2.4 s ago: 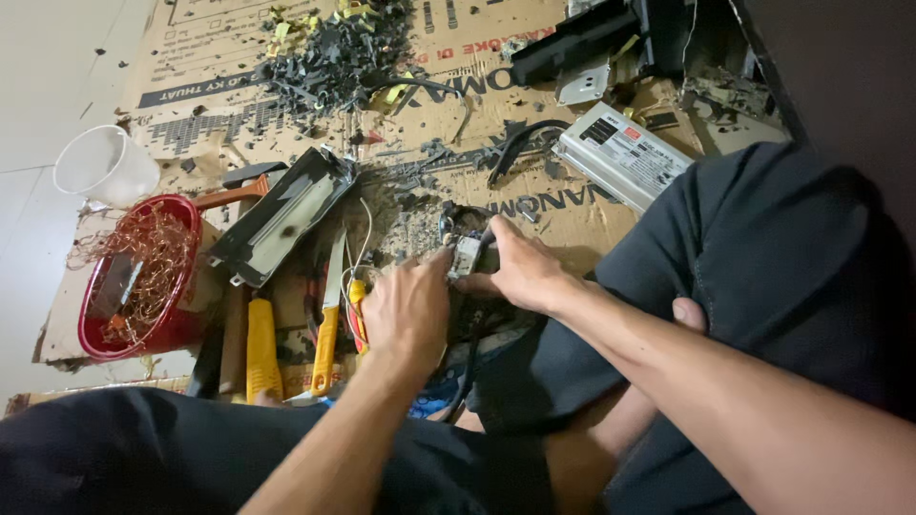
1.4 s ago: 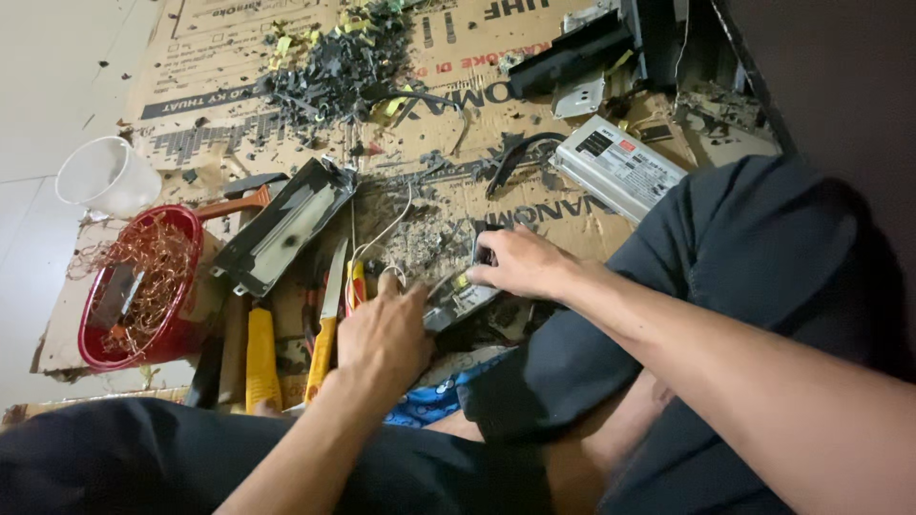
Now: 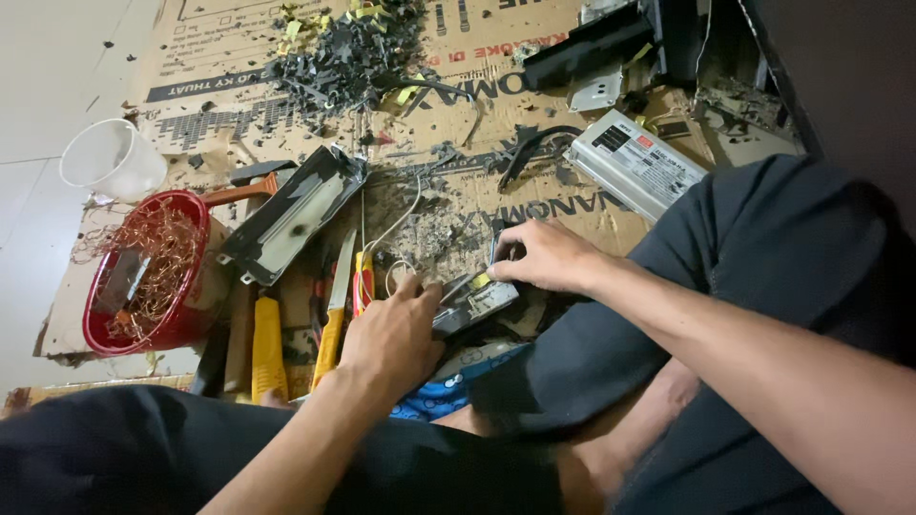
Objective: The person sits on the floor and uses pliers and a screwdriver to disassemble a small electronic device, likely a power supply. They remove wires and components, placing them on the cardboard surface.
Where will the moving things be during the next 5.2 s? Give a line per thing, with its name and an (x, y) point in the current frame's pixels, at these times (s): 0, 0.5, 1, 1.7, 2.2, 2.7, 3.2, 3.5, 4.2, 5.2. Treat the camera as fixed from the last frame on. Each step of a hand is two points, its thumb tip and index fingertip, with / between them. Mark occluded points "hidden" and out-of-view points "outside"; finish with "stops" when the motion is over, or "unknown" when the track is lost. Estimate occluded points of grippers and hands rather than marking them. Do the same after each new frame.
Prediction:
dark gray power supply with black cables: (465, 305) (441, 321) (449, 315) (440, 320) (439, 315) (440, 317) (392, 335) (463, 312) (442, 320) (443, 321)
screwdriver with tan handle: (455, 288) (477, 270) (480, 270) (484, 270) (473, 265) (479, 264) stops
left hand: (432, 348)/(434, 301) (465, 278)/(468, 291) (484, 256)/(471, 264) (477, 280)/(478, 282) (468, 259)/(468, 254) (468, 261)/(474, 258) (476, 290)/(476, 300) (462, 282)/(470, 285) (472, 273)/(475, 272) (471, 275)/(478, 275)
right hand: (490, 274)/(496, 265) (498, 302)/(507, 265) (490, 299)/(502, 265) (484, 280)/(490, 264) (496, 279)/(506, 263) (494, 271)/(501, 263) (492, 271)/(499, 256) (494, 268)/(494, 259) (496, 274)/(503, 274) (499, 260)/(500, 259)

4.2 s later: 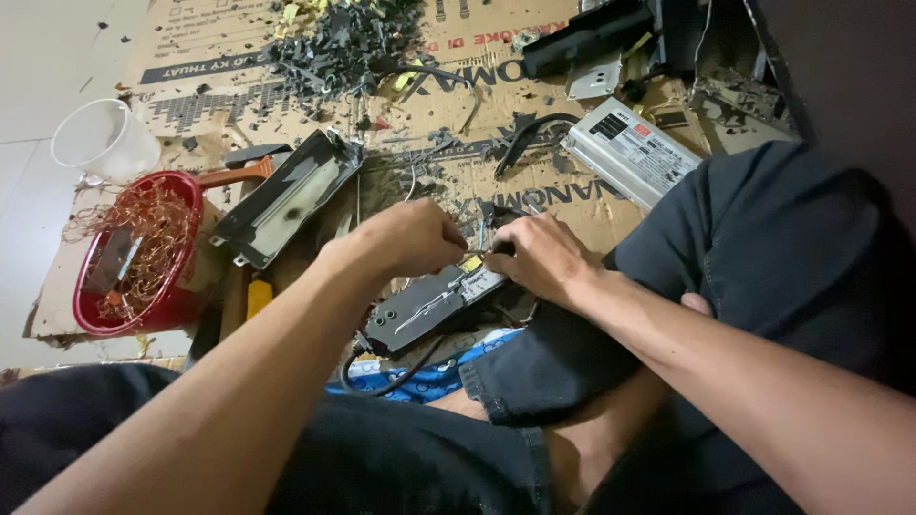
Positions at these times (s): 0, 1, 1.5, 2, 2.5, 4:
dark gray power supply with black cables: (434, 305) (435, 307) (481, 277) (405, 306) (408, 313) (434, 298)
screwdriver with tan handle: (472, 252) (476, 254) (478, 257) hidden hidden (363, 304)
left hand: (464, 256)/(467, 256) (463, 258)/(470, 259) (470, 279)/(473, 280) (495, 256)/(482, 263) (481, 280)/(476, 279) (327, 273)/(301, 287)
right hand: (488, 259)/(495, 260) (491, 246)/(492, 245) (499, 232)/(497, 229) (499, 246)/(501, 249) (494, 233)/(496, 233) (472, 250)/(485, 249)

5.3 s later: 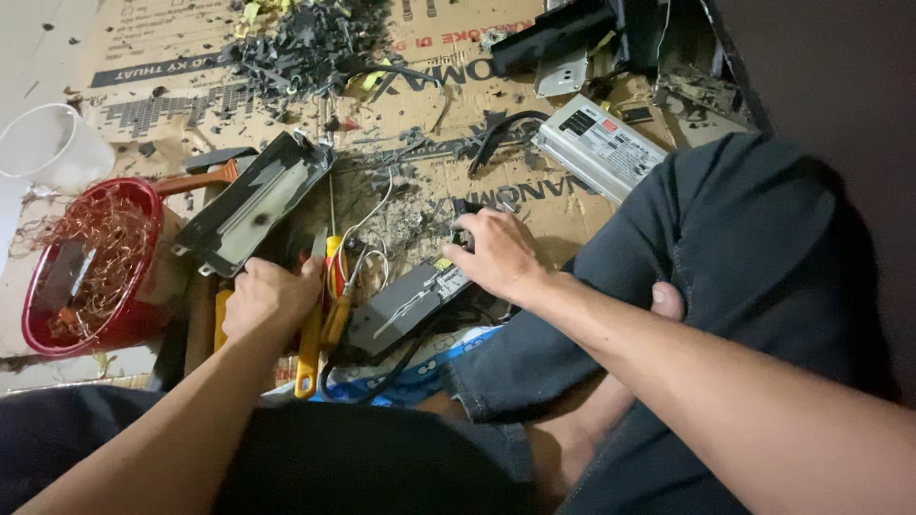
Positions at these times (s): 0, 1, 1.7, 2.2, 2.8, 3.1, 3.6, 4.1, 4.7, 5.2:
dark gray power supply with black cables: (411, 305) (409, 303) (416, 298) (414, 299) (418, 309) (419, 290) (439, 282) (449, 278) (455, 251) (447, 267)
red and black pliers: hidden (313, 230) (416, 255) (429, 243) (387, 291) (382, 280) (401, 283) (412, 279) (426, 284) (403, 251)
empty metal casing: (256, 203) (279, 185) (295, 181) stops
left hand: (321, 263)/(263, 280) (322, 270)/(325, 250) (385, 284)/(386, 258) (385, 256)/(374, 258) (427, 273)/(413, 298) (403, 281)/(400, 298) (414, 299)/(420, 303) (423, 302)/(429, 305) (453, 283)/(462, 283) (393, 292)/(390, 296)
right hand: (445, 248)/(452, 238) (443, 269)/(460, 238) (451, 267)/(475, 249) (442, 276)/(470, 258) (444, 278)/(473, 255) (416, 292)/(463, 229) (428, 258)/(472, 204) (458, 261)/(482, 206) (448, 236)/(473, 202) (476, 245)/(498, 204)

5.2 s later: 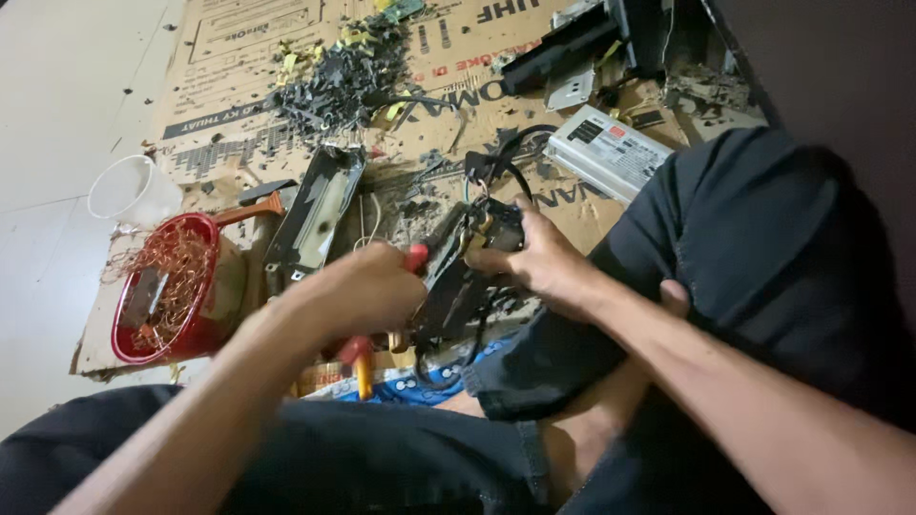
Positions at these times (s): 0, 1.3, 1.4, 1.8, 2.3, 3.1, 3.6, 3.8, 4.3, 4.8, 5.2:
dark gray power supply with black cables: (461, 275) (452, 271) (454, 271) (455, 271) (459, 264) (494, 235) (461, 300) stops
red and black pliers: (415, 260) (419, 227) (422, 226) (420, 229) (422, 264) (457, 264) (444, 292) (443, 292) (389, 256) (379, 253) (379, 253)
small copper coil component: hidden hidden hidden hidden hidden hidden (487, 230) (482, 229) (483, 243) (476, 256) (468, 262)
left hand: (408, 298)/(408, 303) (403, 244)/(391, 222) (402, 254)/(401, 221) (384, 268)/(391, 229) (452, 258)/(453, 288) (486, 240)/(499, 266) (459, 310)/(442, 331) (479, 319)/(460, 343) (423, 275)/(410, 293) (472, 260)/(473, 251) (474, 265)/(464, 257)
right hand: (487, 253)/(509, 214) (472, 248)/(497, 223) (474, 249)/(503, 220) (479, 239)/(502, 221) (450, 239)/(501, 199) (486, 247)/(515, 223) (478, 226)/(477, 234) (478, 236)/(469, 230) (487, 247)/(486, 239) (451, 262)/(457, 261) (463, 265)/(467, 262)

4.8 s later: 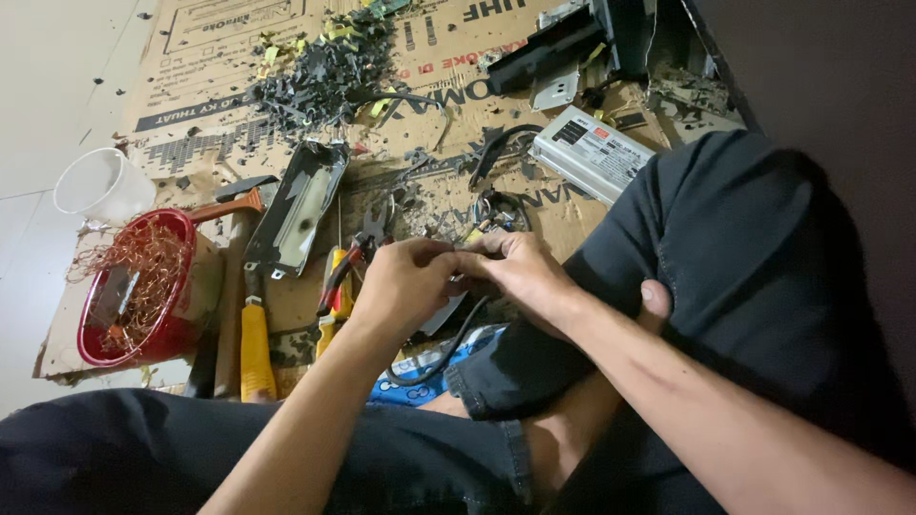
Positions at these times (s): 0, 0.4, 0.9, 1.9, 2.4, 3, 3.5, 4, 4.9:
dark gray power supply with black cables: (447, 303) (447, 303) (447, 303) (447, 303) (447, 303) (447, 303) (447, 303) (425, 287) (429, 272)
screwdriver with tan handle: (379, 318) (379, 318) (379, 318) (379, 318) (379, 318) (379, 318) (376, 298) (374, 281) (354, 280)
small copper coil component: (459, 255) (452, 261) (445, 263) (449, 270) (465, 249) (460, 254) hidden hidden hidden
left hand: (456, 258)/(457, 249) (458, 263)/(448, 256) (451, 265)/(445, 263) (451, 271)/(444, 272) (389, 270)/(389, 271) (134, 283)/(154, 251) (396, 299)/(374, 271) (348, 311)/(338, 301) (365, 321)/(351, 313)
right hand: (434, 260)/(441, 260) (446, 264)/(451, 261) (441, 257)/(448, 269) (443, 261)/(452, 271) (456, 242)/(459, 270) (459, 250)/(466, 265) (503, 228)/(512, 226) (481, 287)/(473, 249) (482, 269)/(501, 227)

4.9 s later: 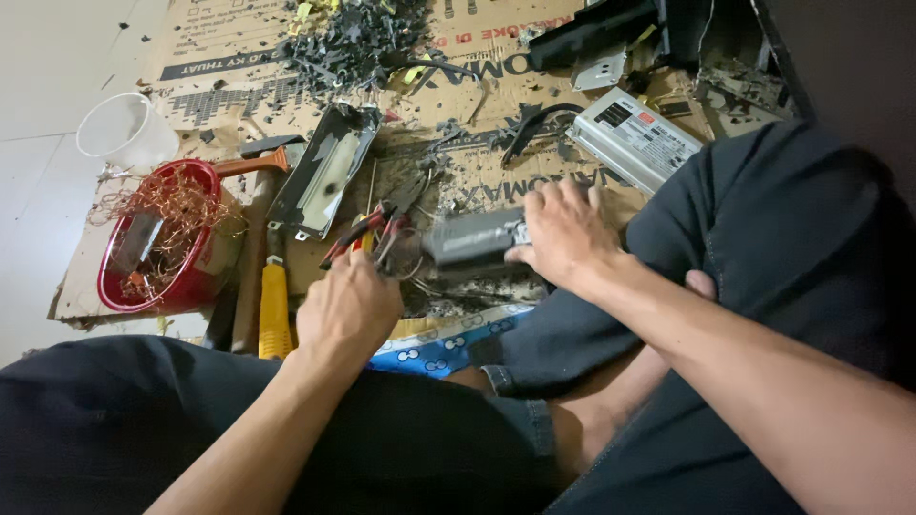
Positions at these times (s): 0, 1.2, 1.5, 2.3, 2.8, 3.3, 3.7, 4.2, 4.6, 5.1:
dark gray power supply with black cables: (494, 237) (477, 224) stops
screwdriver with tan handle: (385, 249) (465, 251) (469, 254) (471, 245) (467, 246) (449, 247) (434, 229) (453, 278) stops
left hand: (390, 292)/(375, 283) (459, 275)/(473, 268) (463, 277)/(475, 269) (476, 272)/(473, 250) (453, 253)/(466, 254) (433, 243)/(447, 244) (427, 238)/(433, 243) (451, 291)/(457, 280) (450, 293)/(456, 288) (446, 294)/(447, 289)
right hand: (511, 250)/(534, 209) (512, 252)/(524, 246) (517, 248)/(522, 241) (524, 245)/(525, 243) (479, 270)/(516, 248) (499, 259)/(523, 247) (485, 268)/(525, 235) (465, 233)/(487, 206) (469, 221)/(481, 217) (498, 187)/(500, 201)

